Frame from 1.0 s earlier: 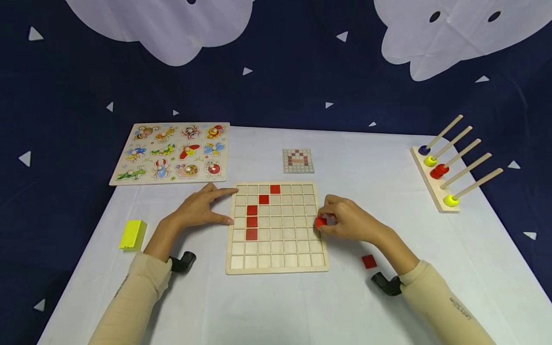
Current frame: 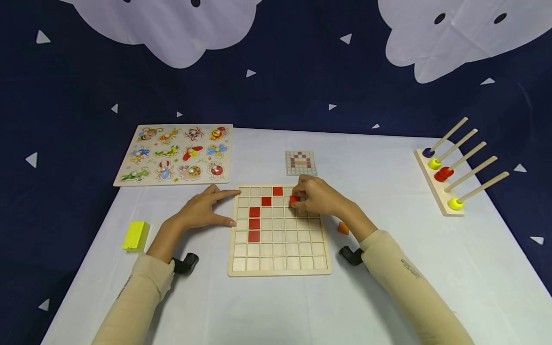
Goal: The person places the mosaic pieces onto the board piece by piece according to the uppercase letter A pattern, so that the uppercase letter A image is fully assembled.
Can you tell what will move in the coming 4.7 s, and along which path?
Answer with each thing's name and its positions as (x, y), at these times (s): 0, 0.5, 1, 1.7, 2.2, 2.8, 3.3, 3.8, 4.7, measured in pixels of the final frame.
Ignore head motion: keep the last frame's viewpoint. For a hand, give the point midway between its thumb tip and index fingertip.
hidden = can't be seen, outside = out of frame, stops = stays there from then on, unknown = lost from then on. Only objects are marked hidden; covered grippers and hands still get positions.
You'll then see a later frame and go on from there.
red square mosaic tile: (375, 229) (375, 229) (375, 229) hidden hidden (375, 232) (376, 232) (373, 231) (337, 215)
right hand: (293, 203) (288, 204) (287, 205) (314, 214) (352, 222) (374, 235) (379, 236) (378, 235) (341, 219)

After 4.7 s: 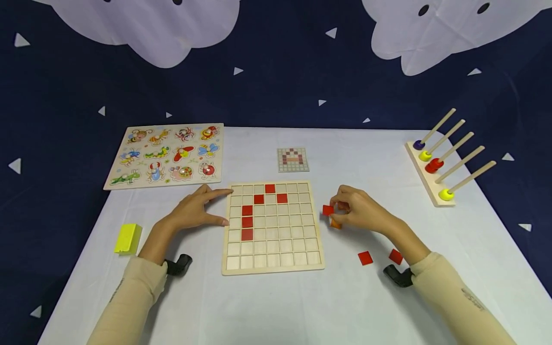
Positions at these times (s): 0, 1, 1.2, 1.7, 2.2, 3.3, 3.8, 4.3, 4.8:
red square mosaic tile: (328, 211) (297, 206) stops
right hand: (332, 215) (299, 208) (297, 209) (296, 210) (300, 210) (354, 238) (363, 257) (366, 260) (360, 258)

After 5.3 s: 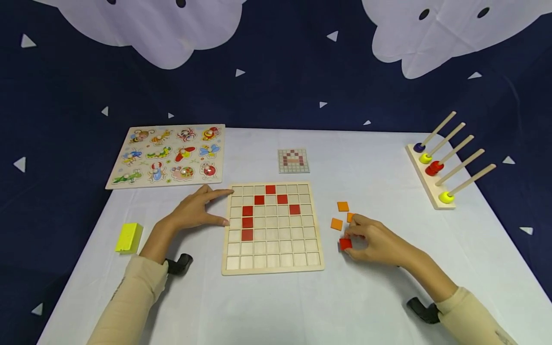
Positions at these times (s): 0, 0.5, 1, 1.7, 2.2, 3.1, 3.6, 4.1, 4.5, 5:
red square mosaic tile: (345, 244) (316, 226) (303, 220) (295, 220) stops
right hand: (347, 249) (318, 229) (304, 224) (296, 223) (295, 224) (348, 237) (374, 249) (393, 259) (395, 260) (390, 257)

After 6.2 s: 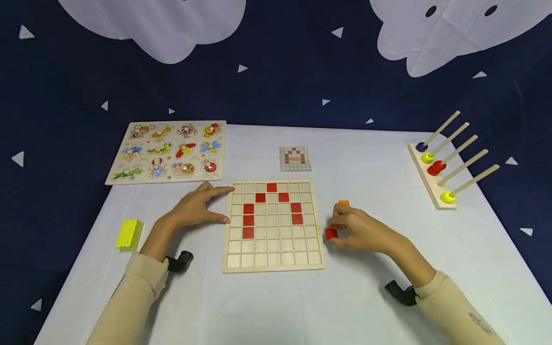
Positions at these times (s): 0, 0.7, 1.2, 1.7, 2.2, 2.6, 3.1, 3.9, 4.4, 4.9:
red square mosaic tile: (331, 234) (304, 233) (298, 231) stops
orange square mosaic tile: (344, 203) (344, 203) (344, 203) (344, 203) (344, 203) (344, 203) (344, 203) (344, 206) (335, 203) (314, 202)
right hand: (332, 238) (303, 236) (297, 233) (298, 235) (299, 234) (321, 221) (342, 209) (346, 209) (337, 206) (317, 204)

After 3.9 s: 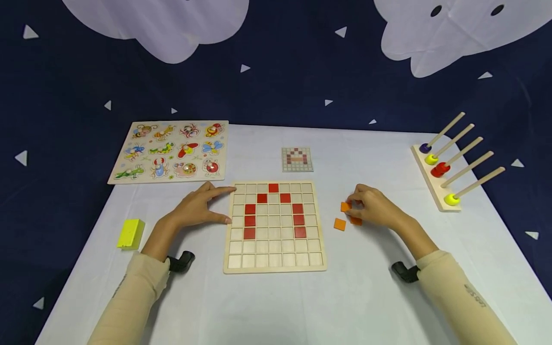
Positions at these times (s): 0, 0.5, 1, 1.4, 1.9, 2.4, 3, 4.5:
orange square mosaic tile: (346, 207) (337, 204) (316, 203) (300, 205) (281, 213) (266, 219) stops
right hand: (348, 210) (339, 207) (318, 206) (302, 208) (284, 216) (270, 222) (264, 223) (339, 229)

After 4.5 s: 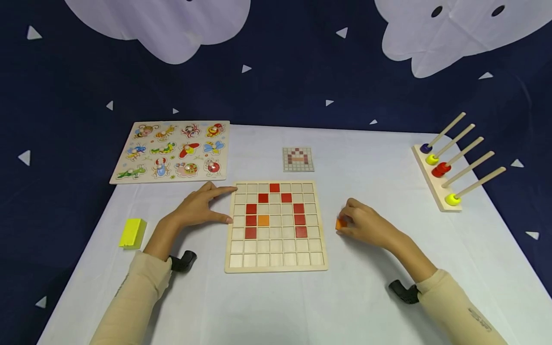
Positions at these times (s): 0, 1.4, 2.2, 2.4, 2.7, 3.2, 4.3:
orange square mosaic tile: (341, 224) (287, 217) (276, 219) stops
right hand: (340, 229) (287, 219) (275, 224) (275, 224) (276, 222) (316, 216) (354, 222)

